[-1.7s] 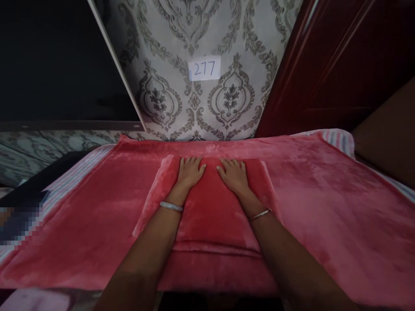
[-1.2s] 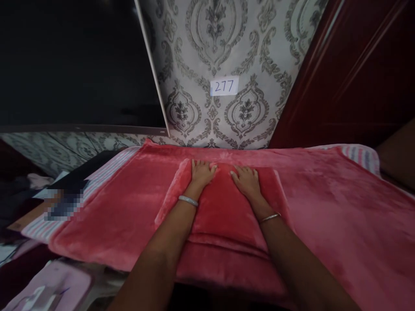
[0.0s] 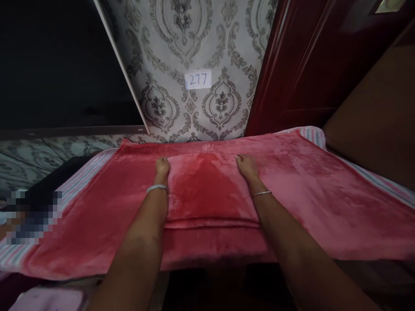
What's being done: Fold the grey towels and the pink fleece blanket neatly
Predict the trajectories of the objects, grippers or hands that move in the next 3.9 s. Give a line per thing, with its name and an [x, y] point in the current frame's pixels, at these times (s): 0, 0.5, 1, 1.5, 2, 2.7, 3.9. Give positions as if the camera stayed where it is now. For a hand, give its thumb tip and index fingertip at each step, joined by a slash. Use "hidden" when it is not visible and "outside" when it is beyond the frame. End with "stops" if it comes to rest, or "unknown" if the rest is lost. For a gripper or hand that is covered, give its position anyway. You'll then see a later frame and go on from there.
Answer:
left hand: [165, 159]/[169, 161] [212, 192]/[210, 177] [208, 196]/[205, 180] [165, 214]/[161, 200] [224, 229]/[221, 207] [219, 231]/[223, 208] [205, 231]/[201, 206]
right hand: [238, 157]/[236, 156] [214, 189]/[210, 176] [222, 194]/[220, 181] [263, 206]/[257, 194] [203, 205]/[194, 194] [202, 160]/[201, 157] [175, 163]/[175, 159]

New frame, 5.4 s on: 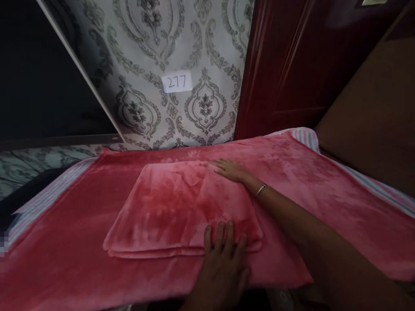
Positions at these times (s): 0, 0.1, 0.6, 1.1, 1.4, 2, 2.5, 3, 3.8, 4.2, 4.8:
left hand: [245, 267]/[246, 236] [246, 268]/[246, 236] [244, 268]/[247, 238] [205, 261]/[207, 233] [207, 263]/[208, 233] [194, 262]/[194, 233] [177, 261]/[170, 230] [176, 262]/[170, 229] [157, 253]/[149, 228] [155, 254]/[147, 230] [160, 254]/[156, 229]
right hand: [214, 170]/[210, 163] [216, 165]/[213, 162] [219, 160]/[219, 155] [186, 203]/[177, 190] [190, 171]/[190, 165] [180, 175]/[179, 165] [156, 188]/[151, 177] [160, 175]/[160, 167] [143, 195]/[141, 188] [149, 174]/[153, 170] [165, 223]/[154, 209]

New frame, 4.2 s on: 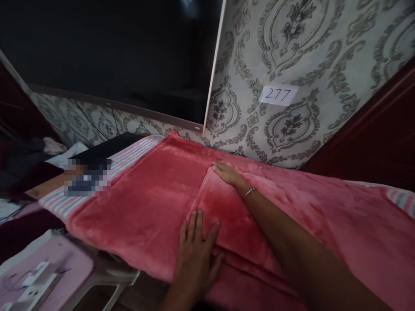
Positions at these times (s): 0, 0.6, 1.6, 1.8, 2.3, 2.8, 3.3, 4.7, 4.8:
left hand: [217, 248]/[219, 222] [230, 253]/[233, 227] [258, 273]/[270, 247] [257, 270]/[270, 246] outside/[330, 279] outside/[329, 280] outside/[332, 282] [221, 232]/[216, 209] [243, 252]/[243, 225]
right hand: [212, 166]/[211, 163] [245, 226]/[230, 205] [247, 177]/[245, 167] [257, 194]/[251, 178] [286, 218]/[273, 199] [289, 187]/[281, 180] [304, 221]/[298, 201] [309, 247]/[296, 225] [307, 246]/[295, 225]

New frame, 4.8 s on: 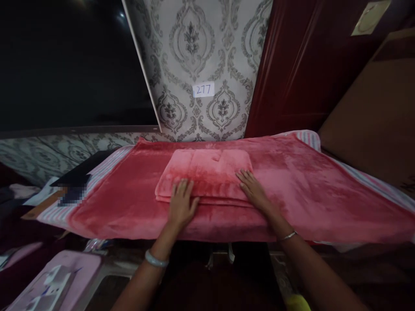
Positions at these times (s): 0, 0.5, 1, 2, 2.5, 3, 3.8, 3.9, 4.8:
left hand: [196, 198]/[194, 183] [241, 212]/[241, 193] [240, 212]/[240, 195] [212, 209]/[211, 190] [212, 211]/[210, 191] [197, 207]/[195, 189] [197, 206]/[195, 189] [194, 206]/[193, 192] [183, 172]/[187, 167]
right hand: [239, 184]/[234, 176] [221, 180]/[214, 170] [217, 159]/[216, 153] [201, 160]/[200, 153] [202, 158]/[202, 152] [180, 173]/[175, 167] [177, 164]/[176, 157] [176, 175]/[172, 167] [175, 207]/[168, 192]

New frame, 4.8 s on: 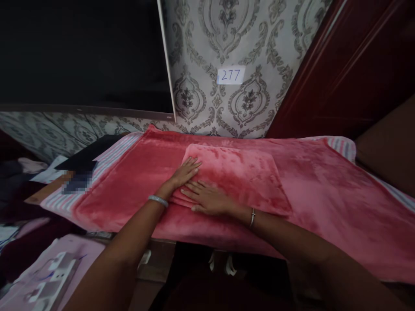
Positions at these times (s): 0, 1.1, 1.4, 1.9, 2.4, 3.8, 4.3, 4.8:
left hand: [197, 169]/[201, 163] [235, 174]/[238, 165] [237, 173]/[240, 163] [267, 173]/[271, 164] [268, 172]/[271, 164] [269, 229]/[287, 212] [256, 214]/[267, 201] [247, 220]/[255, 199]
right hand: [188, 209]/[181, 190] [227, 225]/[219, 200] [253, 212]/[239, 193] [253, 201]/[243, 186] [256, 229]/[248, 203] [256, 153]/[251, 151] [242, 172]/[234, 162] [231, 157]/[229, 149]

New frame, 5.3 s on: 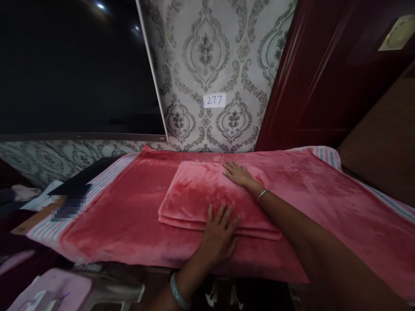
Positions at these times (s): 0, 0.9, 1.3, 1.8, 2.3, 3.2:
left hand: [234, 236]/[240, 217] [219, 239]/[223, 215] [218, 238]/[221, 215] [199, 233]/[200, 207] [198, 233]/[200, 207] [200, 227]/[199, 205]
right hand: [222, 173]/[221, 164] [206, 172]/[206, 166] [202, 172]/[201, 164] [183, 180]/[180, 172] [184, 171]/[184, 165] [249, 223]/[242, 204]

